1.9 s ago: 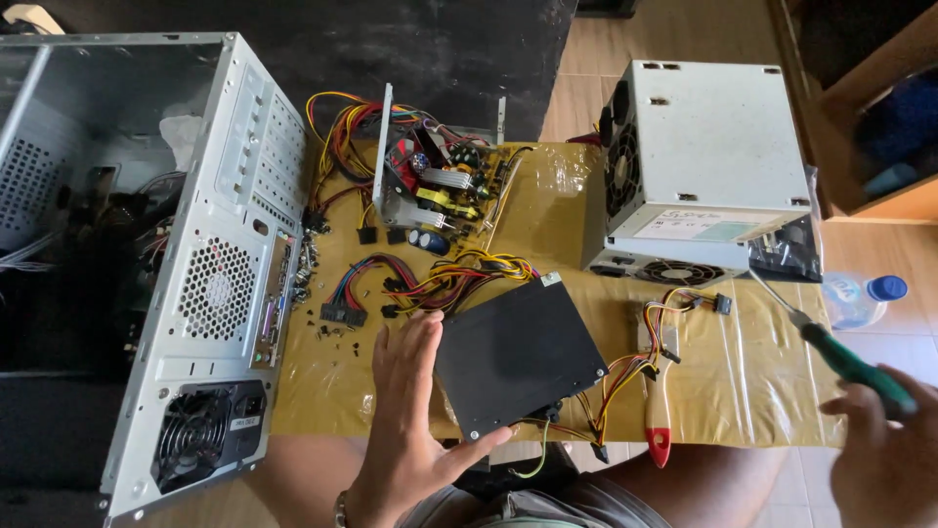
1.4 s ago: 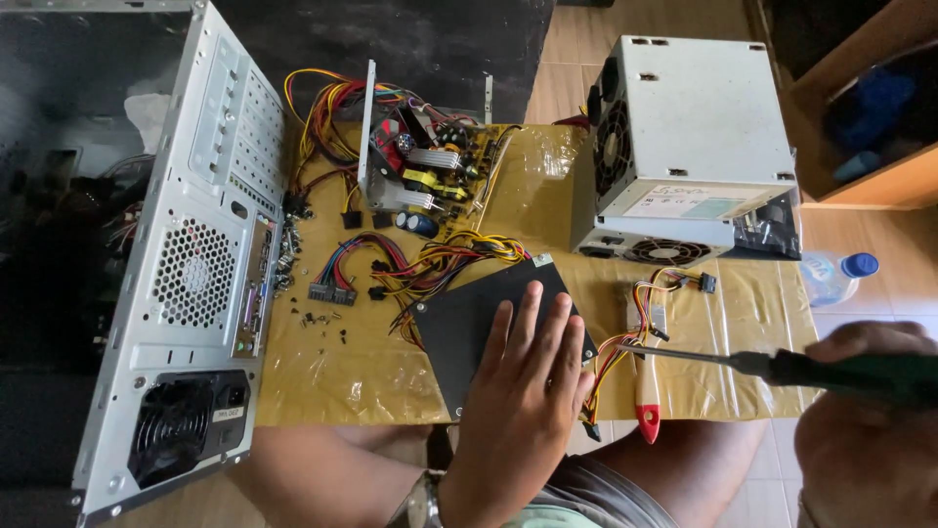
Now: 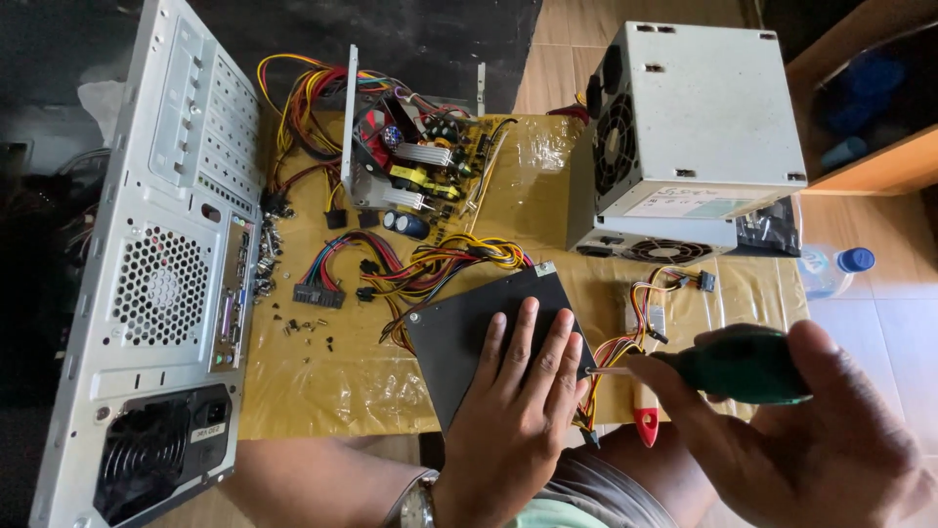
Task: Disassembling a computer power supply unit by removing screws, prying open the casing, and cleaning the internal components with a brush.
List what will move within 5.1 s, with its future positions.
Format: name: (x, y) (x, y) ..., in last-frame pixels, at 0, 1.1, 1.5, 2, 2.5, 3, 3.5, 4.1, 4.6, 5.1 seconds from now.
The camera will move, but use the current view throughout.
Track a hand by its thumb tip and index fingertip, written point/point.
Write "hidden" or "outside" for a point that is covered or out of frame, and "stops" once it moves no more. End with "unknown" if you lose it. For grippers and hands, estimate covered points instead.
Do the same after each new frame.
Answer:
green-handled screwdriver: (711, 367) (722, 370) (716, 392) (736, 389) (723, 388) (733, 389) (725, 384) (723, 408) (725, 397) (807, 415)
small silver screw: (588, 371) (591, 387) (586, 380) (593, 378) (594, 378) (598, 381) (604, 384) (612, 400) (604, 381) hidden
left hand: (587, 387)/(572, 335) (591, 392)/(581, 362) (591, 385)/(582, 364) (590, 382)/(591, 357) (593, 382)/(588, 365) (597, 384)/(594, 367) (598, 388)/(602, 364) (603, 393)/(602, 377) (608, 395)/(605, 379) (602, 388)/(605, 387)
right hand: (662, 393)/(755, 347) (810, 406)/(822, 332) (777, 412)/(839, 366) (801, 412)/(857, 350) (837, 427)/(812, 357) (807, 406)/(837, 348) (792, 411)/(812, 362) (738, 468)/(795, 373) (707, 422)/(814, 349) (830, 446)/outside

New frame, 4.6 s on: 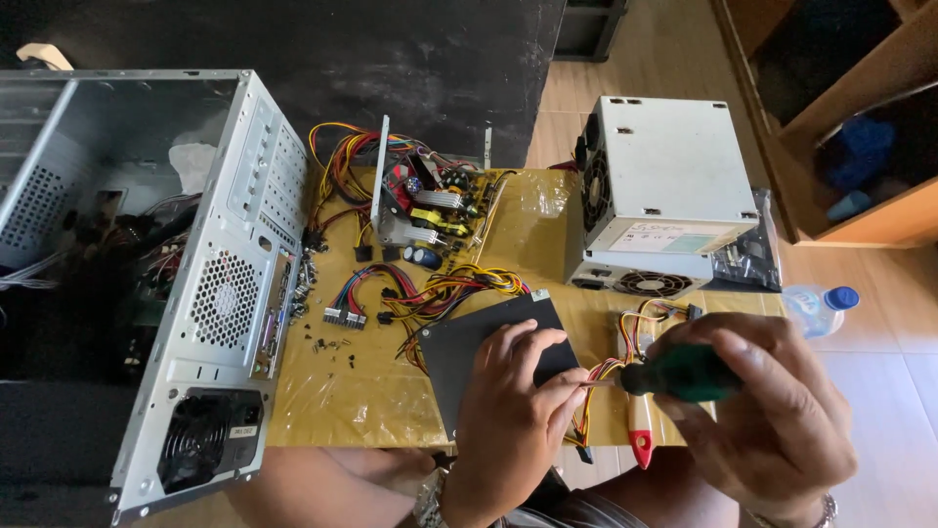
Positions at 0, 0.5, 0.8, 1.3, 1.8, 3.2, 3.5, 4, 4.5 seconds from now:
green-handled screwdriver: (667, 377) (738, 394) (748, 410) (760, 421) (769, 439) (691, 405) (630, 431) (614, 422) (541, 452)
black power supply unit with cables: (500, 362) (505, 361) (506, 363) (504, 364) (503, 367) (481, 367) (491, 359) stops
small silver screw: (457, 432) (457, 432) (457, 432) (457, 432) (457, 432) (457, 432) (457, 432) (467, 432) (431, 441)
left hand: (584, 392)/(581, 378) (581, 388)/(582, 386) (592, 380)/(587, 381) (576, 393)/(583, 381) (580, 388)/(582, 371) (484, 445)/(453, 387) (497, 437)/(478, 398) stops
right hand: (657, 401)/(724, 330) (765, 425)/(866, 360) (782, 442)/(875, 376) (799, 451)/(894, 388) (802, 465)/(905, 408) (716, 371)/(657, 381) (663, 440)/(634, 402) (616, 451)/(606, 404) (570, 473)/(574, 409)

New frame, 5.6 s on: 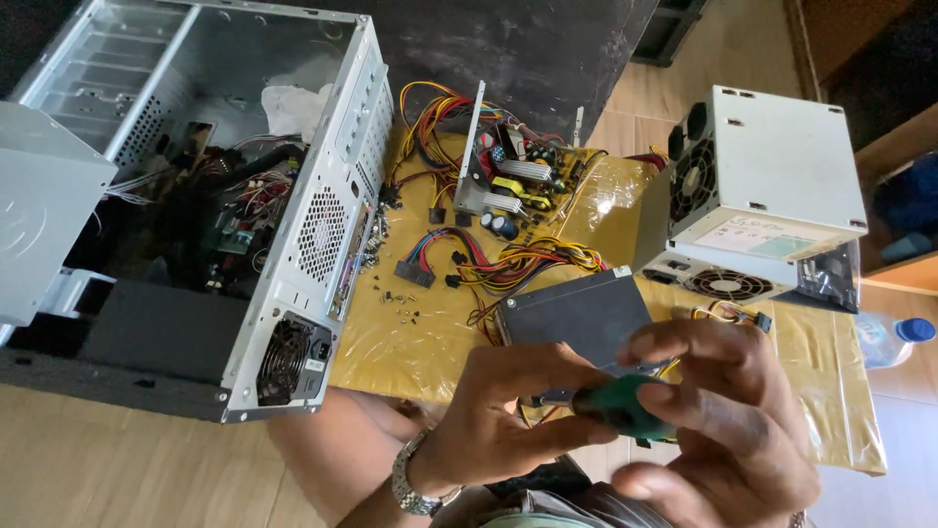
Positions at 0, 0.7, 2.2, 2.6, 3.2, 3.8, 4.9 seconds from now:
green-handled screwdriver: (623, 406) (630, 405) (628, 389) (624, 392) (631, 385) (634, 392) (696, 393)
left hand: (606, 442)/(609, 397) (613, 438)/(624, 393) (543, 411)/(538, 397) (545, 412)/(542, 397) (547, 410)/(536, 401) (543, 412)/(538, 400) (421, 308)/(422, 304)
right hand: (635, 458)/(645, 390) (653, 462)/(657, 386) (646, 424)/(690, 354) (626, 465)/(682, 352) (649, 423)/(689, 343) (673, 430)/(689, 363) (743, 409)/(799, 346)

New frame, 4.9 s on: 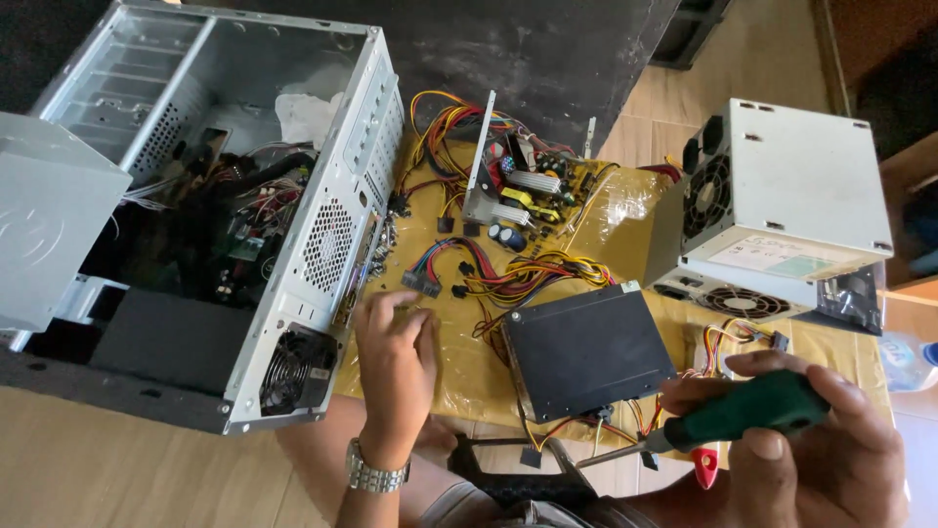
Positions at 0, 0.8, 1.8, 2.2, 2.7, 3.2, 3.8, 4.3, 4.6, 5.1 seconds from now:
green-handled screwdriver: (711, 422) (724, 389) (604, 304) (579, 302) (573, 296) (575, 307) (569, 300) (576, 302) (590, 296) (584, 286)
black power supply unit with cables: (588, 351) (594, 360) (582, 370) (587, 372) stops
small silver screw: (516, 317) hidden (512, 333) (516, 336) (523, 332) hidden hidden hidden hidden (526, 345)
left hand: (432, 323)/(433, 319) (565, 391)/(522, 329) (565, 392)/(507, 326) (566, 391)/(511, 324) (564, 376)/(531, 306) (576, 340)/(567, 294) (584, 347)/(579, 304) (588, 352)/(583, 302) (541, 356)/(550, 304) (529, 365)/(533, 338)
right hand: (761, 442)/(820, 379) (761, 420)/(858, 366) (600, 313)/(666, 264) (556, 303)/(596, 260) (597, 317)/(591, 245) (580, 339)/(583, 253) (569, 331)/(578, 271) (585, 320)/(591, 278) (594, 313)/(591, 250) (589, 305)/(602, 236)

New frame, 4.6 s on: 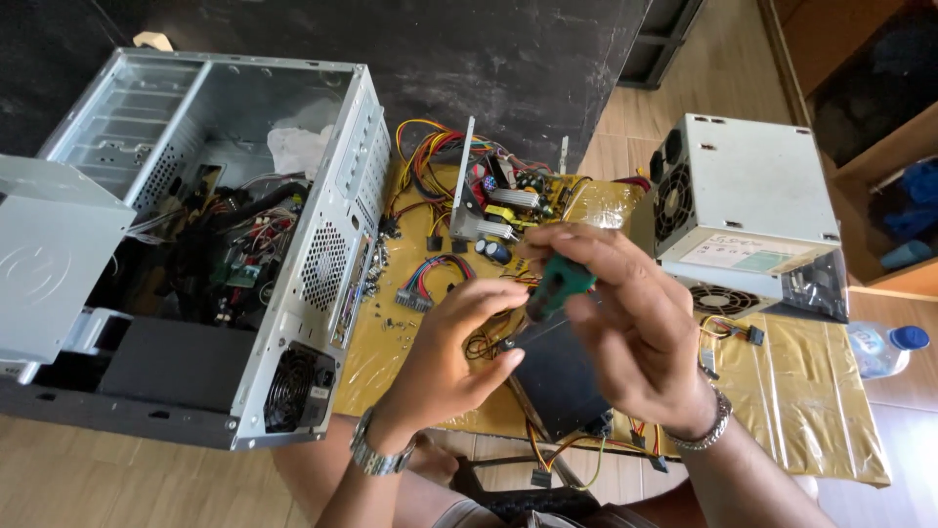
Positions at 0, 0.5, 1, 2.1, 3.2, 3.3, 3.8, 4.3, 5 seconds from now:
green-handled screwdriver: (554, 289) (548, 280) (551, 280) (752, 387) (694, 395) (684, 397) (677, 420) (849, 377) (741, 273)
left hand: (520, 351)/(525, 301) (511, 362)/(513, 336) (508, 355)/(515, 338) (515, 333)/(494, 339) (398, 334)/(394, 332) (397, 335)/(394, 332) (571, 390)/(556, 363) (611, 435)/(610, 341) (615, 437)/(607, 352)
right hand: (560, 305)/(551, 247) (555, 298)/(560, 233) (555, 301)/(566, 228) (779, 412)/(885, 369) (658, 396)/(689, 349) (654, 398)/(678, 355) (650, 418)/(667, 378) (847, 377)/outside (735, 274)/(816, 241)

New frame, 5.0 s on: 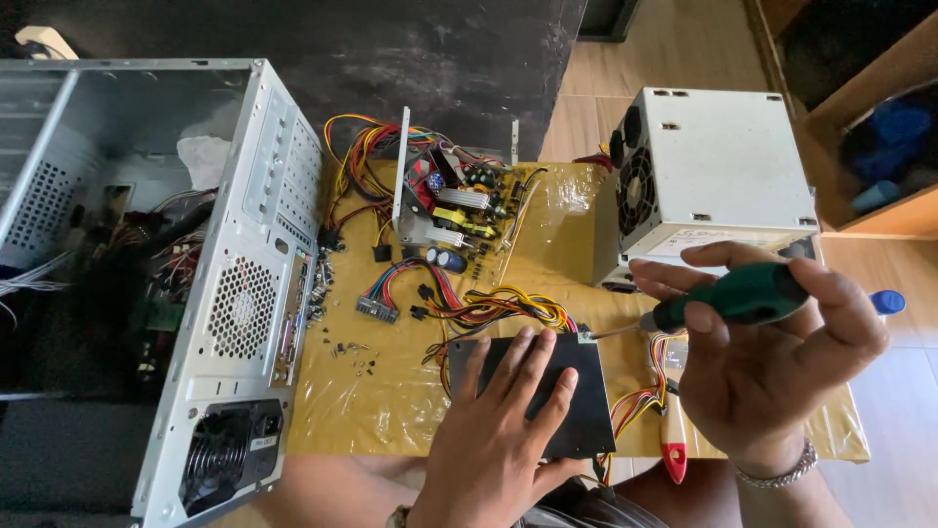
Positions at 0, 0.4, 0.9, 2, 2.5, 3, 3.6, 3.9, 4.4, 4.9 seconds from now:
green-handled screwdriver: (706, 305) (690, 297) (676, 288) (647, 284) (676, 292) (657, 307) (642, 274) (658, 279) (650, 279) (660, 277)
black power supply unit with cables: (531, 396) (531, 394) (530, 397) (529, 404) (517, 406) stops
left hand: (586, 464)/(572, 373) (587, 460)/(571, 371) (586, 466)/(574, 375) (606, 397)/(581, 339) (601, 380)/(582, 338) (602, 390)/(575, 325) (602, 385)/(584, 331) (606, 386)/(590, 332) stops
right hand: (702, 300)/(792, 275) (657, 298)/(769, 255) (634, 264)/(727, 248) (674, 306)/(636, 260) (682, 328)/(665, 294) (689, 339)/(649, 282) (656, 284)/(648, 225) (678, 286)/(661, 238) (668, 265)/(651, 216) (674, 276)/(639, 220)

